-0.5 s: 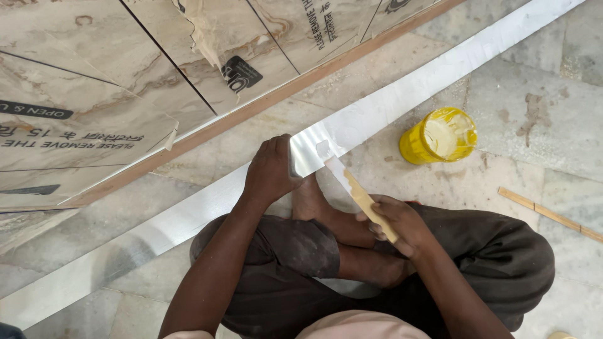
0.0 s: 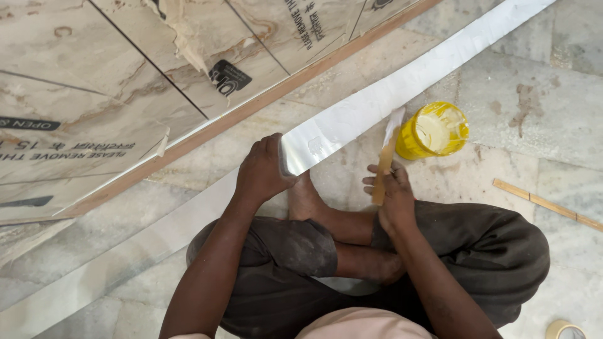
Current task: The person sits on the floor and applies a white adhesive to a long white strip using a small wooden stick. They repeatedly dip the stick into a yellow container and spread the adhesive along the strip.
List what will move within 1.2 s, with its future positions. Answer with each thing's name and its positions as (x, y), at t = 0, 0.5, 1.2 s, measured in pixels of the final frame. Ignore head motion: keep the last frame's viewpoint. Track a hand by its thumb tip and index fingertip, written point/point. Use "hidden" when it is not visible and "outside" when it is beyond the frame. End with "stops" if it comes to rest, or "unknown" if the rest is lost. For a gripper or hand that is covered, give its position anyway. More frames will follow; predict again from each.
small wooden spreading stick: (386, 158) (362, 186) (490, 153)
long white strip: (302, 149) (306, 148) (317, 151)
left hand: (293, 179)/(278, 135) (297, 178)/(281, 134) (306, 183)/(300, 132)
right hand: (385, 174)/(381, 161) (362, 195)/(357, 191) (509, 170)/(510, 165)

